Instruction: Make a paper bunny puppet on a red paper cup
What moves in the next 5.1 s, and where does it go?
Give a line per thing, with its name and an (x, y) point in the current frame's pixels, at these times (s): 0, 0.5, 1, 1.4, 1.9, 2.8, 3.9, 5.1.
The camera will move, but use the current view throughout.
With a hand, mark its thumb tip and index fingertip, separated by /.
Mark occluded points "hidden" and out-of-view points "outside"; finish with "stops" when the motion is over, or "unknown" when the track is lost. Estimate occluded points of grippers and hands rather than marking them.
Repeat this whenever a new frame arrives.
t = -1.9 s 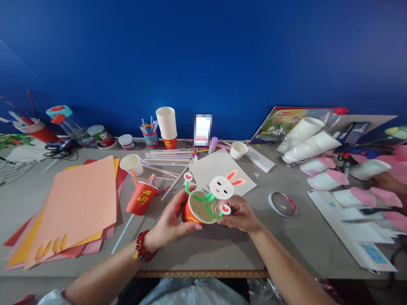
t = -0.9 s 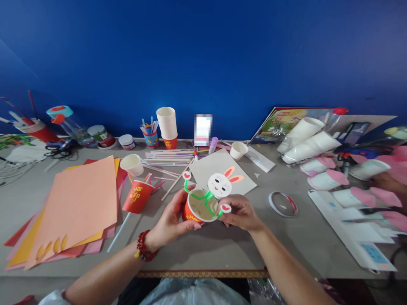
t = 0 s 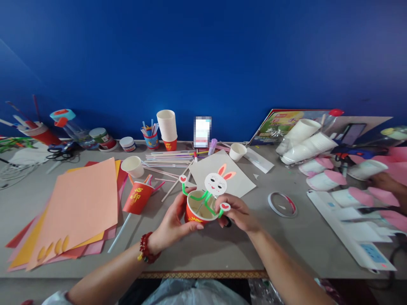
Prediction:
red paper cup bunny puppet: (202, 208) (202, 208) (201, 207) (202, 210) (200, 207) (196, 205) (196, 206) (192, 203)
left hand: (202, 227)/(195, 187) (202, 228)/(195, 189) (202, 225)/(196, 190) (202, 231)/(196, 188) (200, 227)/(197, 190) (200, 223)/(190, 184) (201, 222)/(190, 185) (197, 214)/(186, 186)
right hand: (220, 207)/(217, 212) (221, 205)/(215, 208) (219, 213)/(218, 211) (218, 218)/(220, 214) (217, 214)/(217, 211) (217, 216)/(212, 200) (216, 209)/(215, 198) (215, 195)/(215, 194)

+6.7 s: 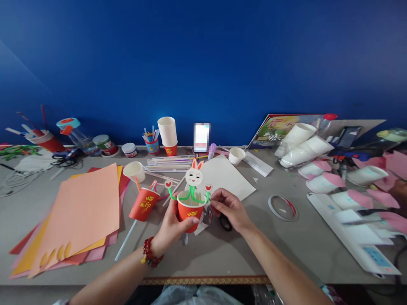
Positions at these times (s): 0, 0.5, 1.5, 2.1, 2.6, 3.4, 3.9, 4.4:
red paper cup bunny puppet: (191, 208) (189, 207) (184, 200) (185, 208) stops
roll of white tape: (282, 208) (282, 208) (280, 200) (211, 200) (197, 194) (196, 192) stops
left hand: (197, 217)/(187, 195) (191, 212)/(186, 199) (191, 210)/(181, 188) (184, 215)/(185, 198) (176, 214)/(184, 197) (178, 218)/(180, 201) (177, 215)/(180, 201) (180, 215)/(183, 199)
right hand: (211, 201)/(214, 202) (219, 196)/(220, 199) (276, 208)/(276, 207) (215, 207)/(216, 205) (202, 203)/(206, 194) (203, 202)/(203, 204) (204, 202)/(204, 204) (204, 202)/(200, 203)

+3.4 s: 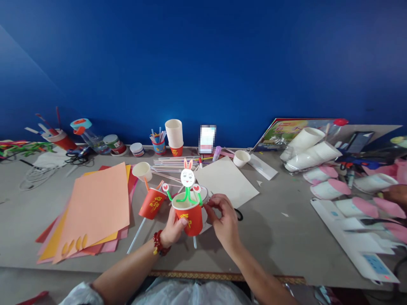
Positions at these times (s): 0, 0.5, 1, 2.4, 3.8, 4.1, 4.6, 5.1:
red paper cup bunny puppet: (188, 209) (188, 209) (188, 208) (189, 211) (196, 206) stops
roll of white tape: (202, 196) (200, 196) (199, 196) (218, 203) (271, 207) stops
left hand: (184, 218)/(186, 201) (184, 215)/(186, 202) (187, 216)/(189, 200) (184, 221)/(187, 201) (199, 217)/(194, 194) stops
right hand: (208, 205)/(208, 207) (208, 205)/(209, 207) (209, 204)/(205, 205) (228, 209)/(227, 187) (196, 211)/(192, 212) (198, 210)/(192, 211) (197, 210)/(194, 213) (198, 208)/(192, 207)

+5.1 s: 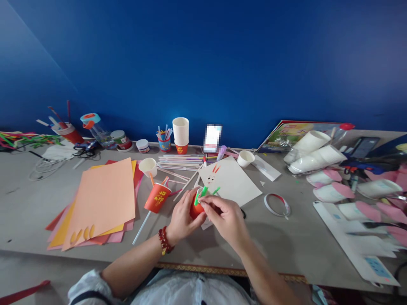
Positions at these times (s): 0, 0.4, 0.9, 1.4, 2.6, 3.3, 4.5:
right hand: (205, 203)/(199, 202) (205, 203)/(199, 202) (205, 202)/(204, 191) (205, 202)/(199, 200) (205, 203)/(203, 200) (202, 204)/(198, 200) (196, 200)/(196, 200)

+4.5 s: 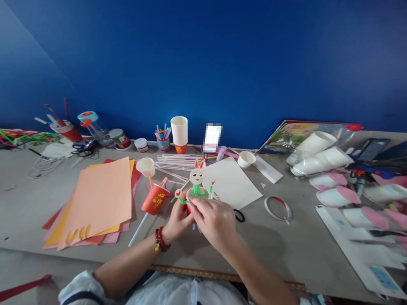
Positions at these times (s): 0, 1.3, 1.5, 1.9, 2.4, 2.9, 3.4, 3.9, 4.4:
red paper cup bunny puppet: (195, 198) (193, 196) (193, 194) (193, 194) (193, 194) (193, 195) (192, 195) (192, 196) (185, 192)
left hand: (197, 207)/(193, 191) (193, 208)/(188, 187) (192, 204)/(188, 185) (192, 204)/(188, 184) (192, 206)/(188, 185) (195, 208)/(189, 185) (197, 208)/(188, 185) (199, 208)/(189, 186) (186, 197)/(185, 187)
right hand: (193, 203)/(193, 203) (192, 209)/(189, 211) (194, 206)/(190, 209) (194, 206)/(190, 209) (195, 208)/(190, 210) (196, 209)/(190, 211) (196, 209)/(190, 211) (197, 207)/(189, 209) (244, 205)/(238, 200)

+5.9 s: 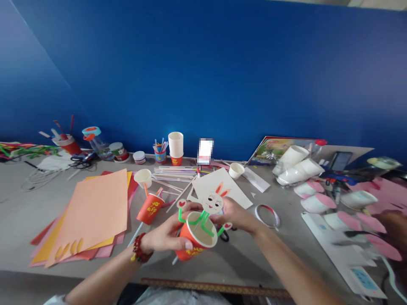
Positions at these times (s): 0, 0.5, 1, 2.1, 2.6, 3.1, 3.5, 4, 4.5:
red paper cup bunny puppet: (199, 232) (207, 234) (198, 235) (198, 211) (192, 203) stops
purple and white glue stick: (213, 208) hidden hidden (221, 211) (207, 200) (201, 194) (203, 195) (201, 195) (206, 199)
left hand: (194, 252)/(207, 226) (199, 253)/(216, 231) (179, 232)/(210, 224) (208, 228)/(202, 203) (198, 214)/(196, 202) (197, 214)/(194, 200) unknown

